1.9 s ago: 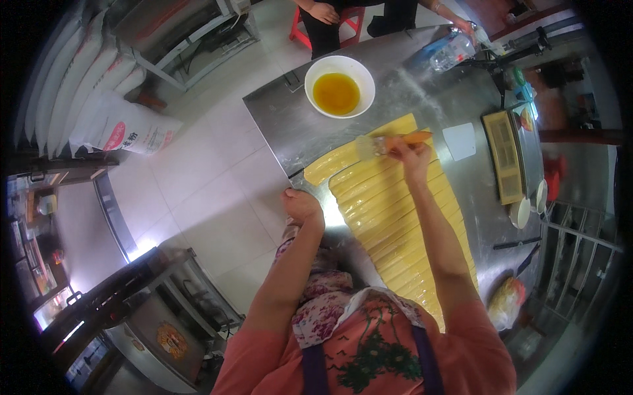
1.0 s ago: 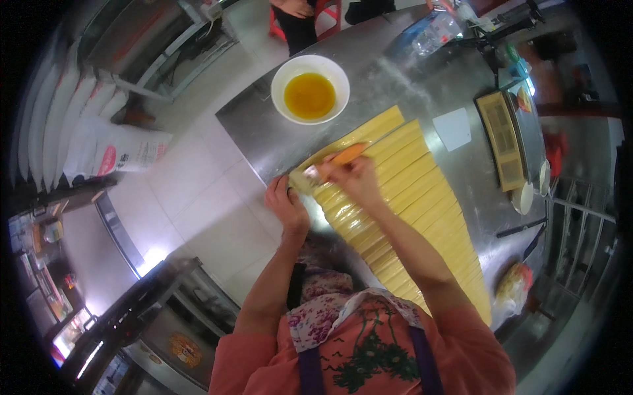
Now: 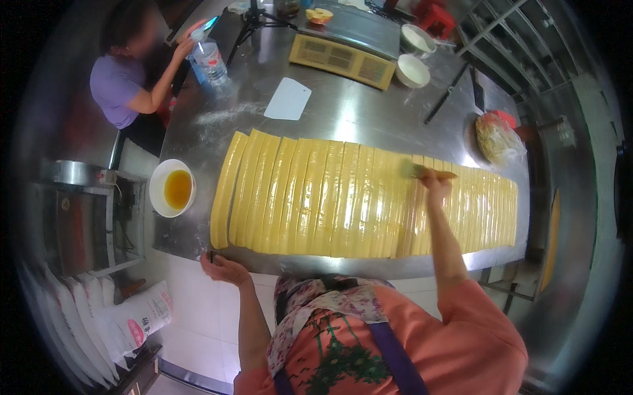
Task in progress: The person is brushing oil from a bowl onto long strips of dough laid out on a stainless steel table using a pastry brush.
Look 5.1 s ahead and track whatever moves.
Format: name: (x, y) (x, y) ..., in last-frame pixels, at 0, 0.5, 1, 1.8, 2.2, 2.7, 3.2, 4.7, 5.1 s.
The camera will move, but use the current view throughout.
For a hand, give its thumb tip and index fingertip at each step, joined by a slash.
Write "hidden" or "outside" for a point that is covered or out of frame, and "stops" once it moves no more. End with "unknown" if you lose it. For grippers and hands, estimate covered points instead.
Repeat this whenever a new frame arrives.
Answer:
pastry brush with orange handle: (426, 172) (370, 189) (356, 151) (334, 229) (350, 232) (385, 198) (403, 186) (192, 154) (179, 165)
left hand: (215, 257)/(205, 253) (232, 266)/(237, 263) (236, 265)/(238, 268) (234, 264)/(239, 265) (238, 261)/(239, 266) (244, 258)/(239, 264) (241, 259)/(238, 264) (240, 258)/(246, 256) (239, 264)/(246, 262)
right hand: (430, 169)/(431, 172) (375, 199)/(374, 190) (357, 163)/(356, 158) (334, 231)/(334, 227) (353, 230)/(353, 225) (382, 202)/(382, 198) (402, 189)/(401, 186) (197, 155)/(193, 145) (184, 168)/(176, 168)

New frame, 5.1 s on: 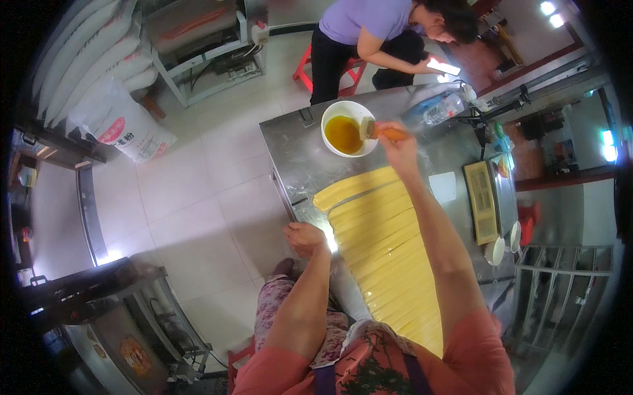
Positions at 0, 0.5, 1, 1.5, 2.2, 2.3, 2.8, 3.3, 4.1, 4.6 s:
pastry brush with orange handle: (383, 131) (387, 132) (429, 225) (397, 262) (408, 338) (414, 352) (408, 344) (429, 322) (400, 337) (446, 287)
left hand: (291, 225)/(293, 229) (290, 224)/(293, 229) (291, 221)/(292, 225) (262, 239)/(261, 237) (235, 263)/(234, 258) (248, 267)/(246, 260) (260, 314)/(255, 307) (250, 330)/(247, 326) (259, 337)/(258, 331) (268, 330)/(267, 324)
right hand: (380, 136)/(379, 129) (389, 135)/(390, 128) (439, 229)/(438, 226) (403, 261)/(404, 259) (412, 338)/(413, 336) (416, 353)/(417, 352) (411, 345)/(412, 344) (426, 327)/(428, 323) (399, 339)/(402, 332) (440, 292)/(441, 286)

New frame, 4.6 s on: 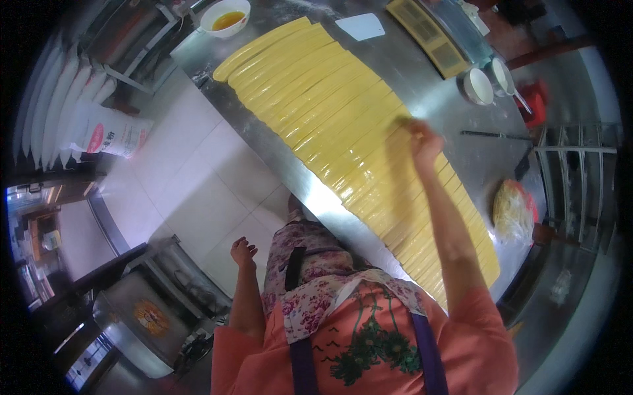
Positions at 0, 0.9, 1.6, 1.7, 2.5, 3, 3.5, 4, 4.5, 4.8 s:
pastry brush with orange handle: (411, 125) (332, 98) (352, 59) (296, 82) (286, 61) (256, 62) (342, 22) (333, 35) (461, 205) (464, 201)
left hand: (244, 243)/(244, 238) (241, 231)/(242, 226) (243, 148)/(249, 151) (239, 147)/(247, 152) (240, 147)/(247, 153) (243, 150)/(249, 153) (239, 149)/(246, 151) (240, 160)/(240, 165) (244, 158)/(236, 155) (248, 151)/(238, 147)
right hand: (406, 134)/(403, 126) (329, 98)/(331, 97) (342, 59)/(345, 60) (297, 77)/(299, 76) (284, 58)/(287, 59) (258, 57)/(261, 56) (342, 15)/(345, 18) (333, 33)/(337, 38) (462, 200)/(460, 204) (460, 198)/(463, 194)

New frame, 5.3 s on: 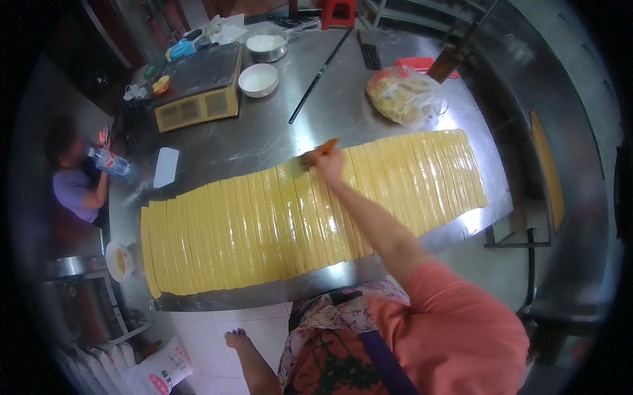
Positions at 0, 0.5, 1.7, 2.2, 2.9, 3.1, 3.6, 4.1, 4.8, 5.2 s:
pastry brush with orange handle: (314, 156) (422, 145) (366, 244) (373, 234) (394, 157) (391, 164) (396, 173) (409, 238) (414, 234) (422, 164)
left hand: (228, 332)/(232, 330) (297, 345)/(290, 346) (274, 326)/(273, 327) (299, 348)/(298, 347) (298, 340)/(297, 339) (300, 340)/(299, 339) (297, 339)/(295, 336) (296, 338)/(296, 335) (279, 332)/(276, 332) (190, 306)/(190, 304)
right hand: (315, 154)/(318, 158) (419, 146)/(417, 145) (365, 243)/(362, 240) (375, 228)/(372, 223) (392, 156)/(389, 155) (390, 161)/(389, 159) (396, 177)/(395, 173) (411, 233)/(406, 231) (416, 237)/(410, 234) (427, 167)/(424, 166)

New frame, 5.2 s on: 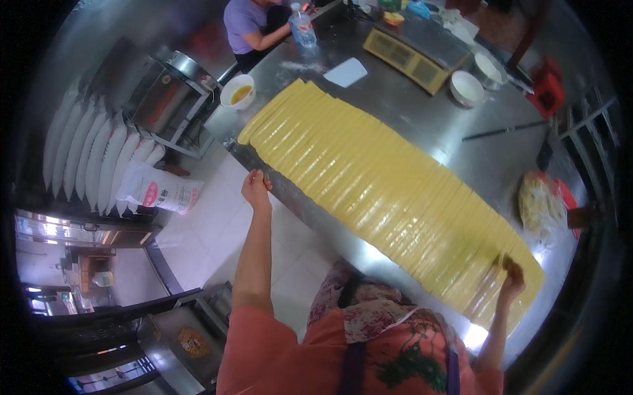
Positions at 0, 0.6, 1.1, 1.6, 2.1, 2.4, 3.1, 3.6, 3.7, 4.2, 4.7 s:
pastry brush with orange handle: (508, 264) (507, 293) (518, 280) (479, 150) (468, 179) (508, 198) (481, 307) (502, 333) (503, 335) (477, 284) (526, 333)
white bowl of oil: (237, 93) (238, 92) (234, 93) (340, 101) (451, 175) (471, 187) (494, 153) (506, 154) stops
left hand: (260, 172)/(260, 171) (243, 108)/(240, 105) (235, 104)/(238, 104) (320, 113)/(324, 117) (425, 172)/(421, 183) (445, 183)/(441, 192) (475, 149)/(473, 153) (468, 158)/(463, 155) (445, 164)/(441, 156) (343, 213)/(339, 202) (290, 249)/(289, 246)
right hand: (509, 270)/(508, 267) (508, 294)/(510, 295) (520, 279)/(520, 283) (477, 151)/(486, 147) (472, 180)/(472, 177) (510, 196)/(510, 195) (487, 312)/(484, 307) (503, 334)/(503, 333) (506, 336)/(505, 336) (477, 290)/(479, 284) (526, 329)/(526, 327)

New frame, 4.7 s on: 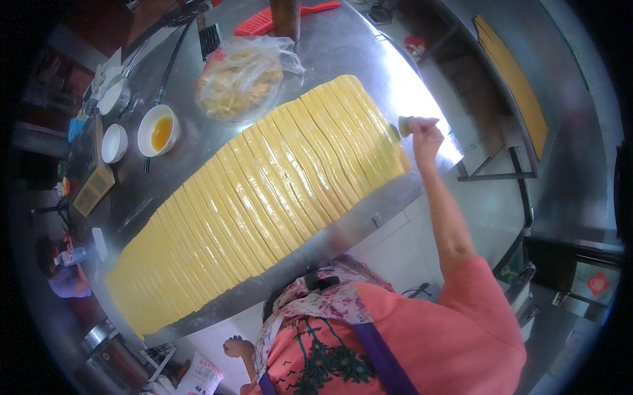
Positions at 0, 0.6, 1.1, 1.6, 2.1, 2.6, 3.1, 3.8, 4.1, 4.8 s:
pastry brush with orange handle: (415, 124) (353, 128) (386, 172) (385, 144) (369, 86) (401, 141) (363, 134) (330, 171) (303, 131) (286, 166)
left hand: (224, 340)/(223, 338) (229, 323)/(230, 322) (259, 329)/(260, 328) (320, 335)/(320, 334) (329, 329)/(327, 327) (333, 325)/(334, 322) (339, 329)/(339, 327) (354, 328)/(354, 326) stops
right hand: (408, 124)/(405, 123) (358, 135)/(355, 128) (389, 163)/(386, 159) (391, 148)/(381, 141) (372, 94)/(368, 92) (401, 141)/(399, 138) (365, 135)/(362, 133) (329, 165)/(325, 159) (303, 148)/(303, 144) (287, 175)/(287, 169)

